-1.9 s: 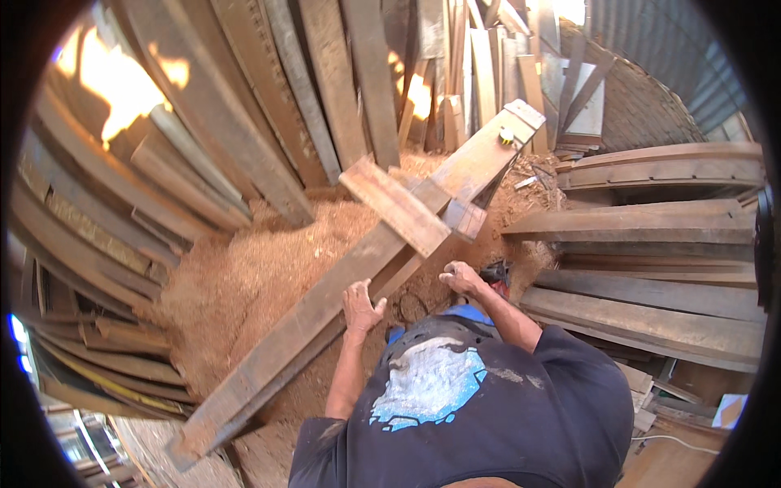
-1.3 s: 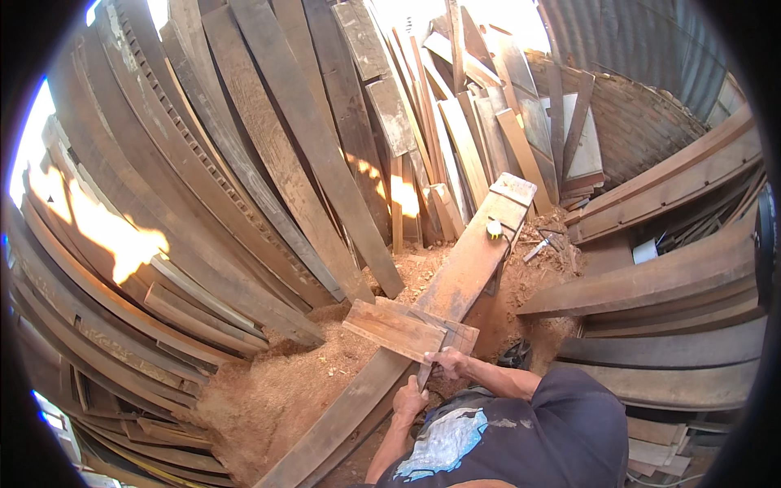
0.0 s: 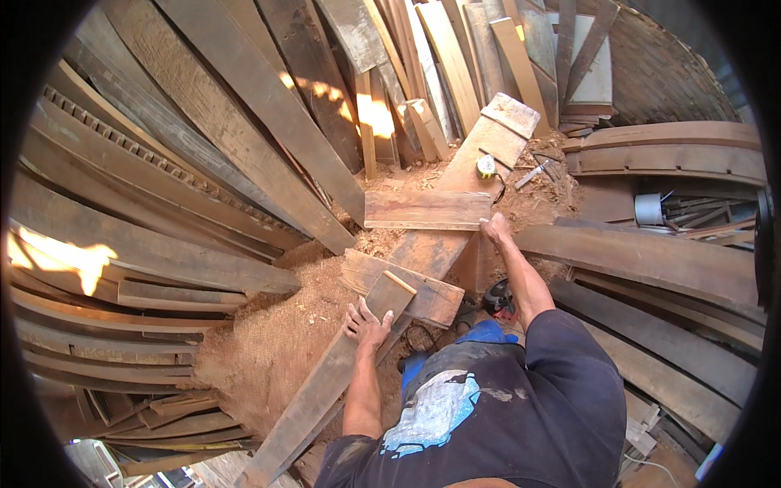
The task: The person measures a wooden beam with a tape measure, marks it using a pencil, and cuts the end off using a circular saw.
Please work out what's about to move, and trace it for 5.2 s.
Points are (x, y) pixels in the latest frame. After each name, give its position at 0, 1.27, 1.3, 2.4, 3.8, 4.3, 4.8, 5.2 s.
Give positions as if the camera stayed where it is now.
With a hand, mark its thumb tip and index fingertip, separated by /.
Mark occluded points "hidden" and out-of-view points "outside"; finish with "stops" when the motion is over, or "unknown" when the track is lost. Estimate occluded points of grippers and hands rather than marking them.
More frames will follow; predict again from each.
long dark wooden beam: hidden (326, 371) (323, 372) (302, 406) (340, 364) (344, 360) (342, 362) (339, 363)
yellow tape measure: (486, 166) (455, 274) (449, 282) (384, 332) (426, 245) (425, 250) (426, 257) (423, 259)
right hand: (481, 219)/(491, 218) (450, 261)/(442, 269) (441, 272)/(437, 279) (383, 352)/(373, 346) (431, 257)/(414, 249) (430, 260)/(411, 255) (431, 267)/(412, 260) (429, 266)/(410, 262)

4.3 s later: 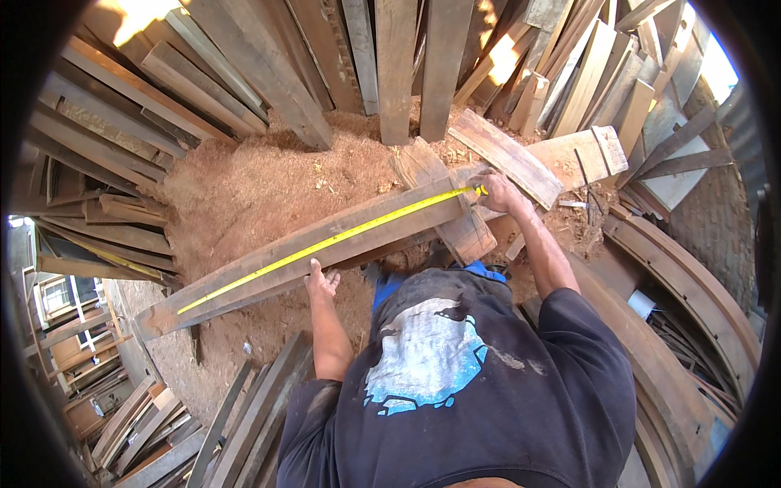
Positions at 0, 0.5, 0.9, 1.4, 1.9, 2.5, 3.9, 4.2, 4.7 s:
yellow tape measure: (481, 189) (477, 196) (473, 197) (471, 197) (469, 201) (467, 205) (467, 204) (466, 204) (446, 232)
right hand: (482, 201)/(468, 185) (480, 207)/(467, 190) (478, 205)/(461, 190) (477, 205)/(460, 190) (474, 210)/(458, 196) (475, 211)/(452, 198) (471, 214)/(455, 200) (472, 214)/(455, 199) (447, 243)/(430, 226)

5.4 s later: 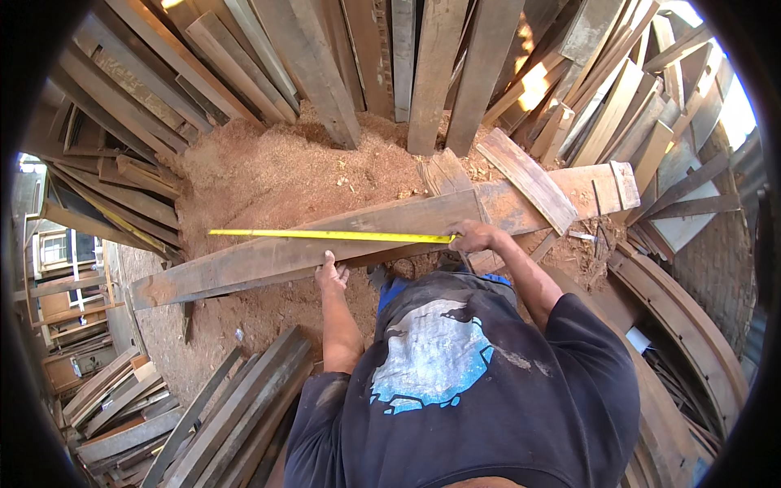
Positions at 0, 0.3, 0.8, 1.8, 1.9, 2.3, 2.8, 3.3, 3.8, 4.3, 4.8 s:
long dark wooden beam: (332, 242) (333, 241) (335, 238) (312, 247) (300, 254) (293, 254) (264, 265) (271, 261) (276, 275) (336, 303) (357, 322)
yellow tape measure: (456, 239) (498, 215) (511, 228) (521, 211) (521, 211) (521, 211) hidden hidden hidden hidden hidden
left hand: (327, 250)/(322, 258) (327, 249)/(323, 257) (330, 248)/(325, 256) (274, 274)/(294, 275) (263, 277)/(282, 279) (259, 270)/(272, 269) (267, 264)/(277, 266) (261, 271)/(275, 261) (251, 287)/(262, 270) (311, 319)/(319, 302) (346, 341)/(352, 331)
right hand: (451, 250)/(446, 238) (492, 223)/(486, 211) (502, 223)/(502, 212) (483, 186)/(494, 198) (479, 188)/(497, 201) (477, 187)/(493, 198) (358, 229)/(368, 217) (359, 232)/(378, 226) (363, 247)/(383, 237) (393, 250)/(413, 238) (370, 264)/(390, 240)

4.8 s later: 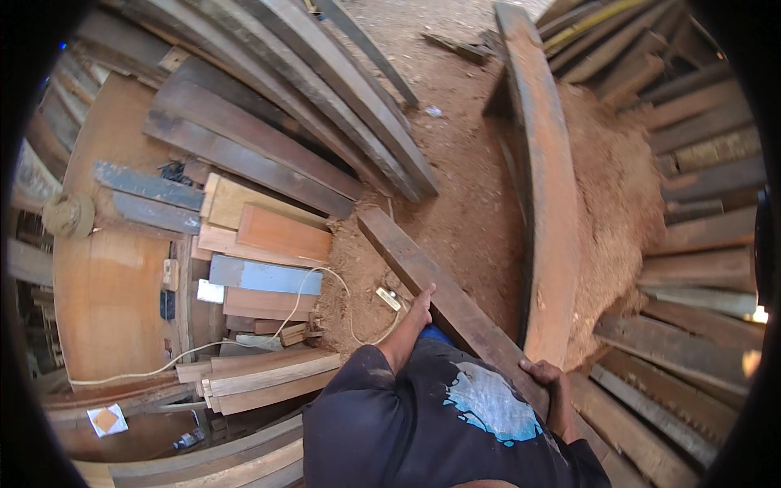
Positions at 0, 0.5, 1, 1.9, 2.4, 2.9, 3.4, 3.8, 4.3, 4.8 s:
long dark wooden beam: (458, 311) (427, 270) (425, 248) (489, 224) (424, 163) (263, 113) (197, 169) (167, 179) (186, 152) (207, 151)
left hand: (433, 283)/(439, 288) (411, 261)/(409, 274) (426, 251)/(415, 244) (522, 234)/(548, 214) (410, 142)/(457, 145) (257, 184)/(254, 137) (234, 189)/(225, 188) (182, 195)/(184, 193) (207, 167)/(194, 183) (192, 155)/(184, 170)
right hand: (520, 363)/(528, 376) (503, 307)/(514, 321) (453, 247)/(467, 264) (427, 253)/(426, 247) (496, 169)/(486, 103) (267, 112)/(287, 63) (176, 146)/(177, 127) (143, 157)/(148, 156) (161, 130)/(161, 123) (243, 17)/outside

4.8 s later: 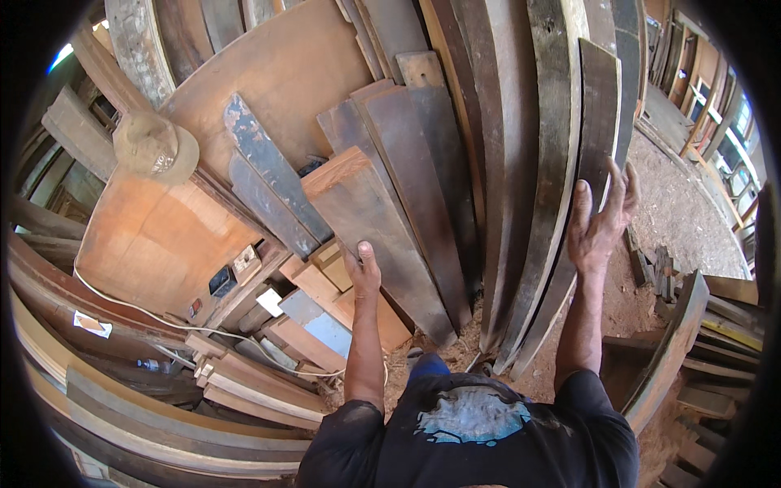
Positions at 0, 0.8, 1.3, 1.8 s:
long dark wooden beam: (384, 244) (387, 205) (392, 206) (386, 216)
left hand: (365, 244)/(341, 228) (372, 179)/(344, 173) (379, 181)/(349, 174) (363, 179)/(337, 169)
right hand: (579, 183)/(612, 160) (580, 202)/(626, 194) (586, 203)/(623, 198) (546, 302)/(545, 309)

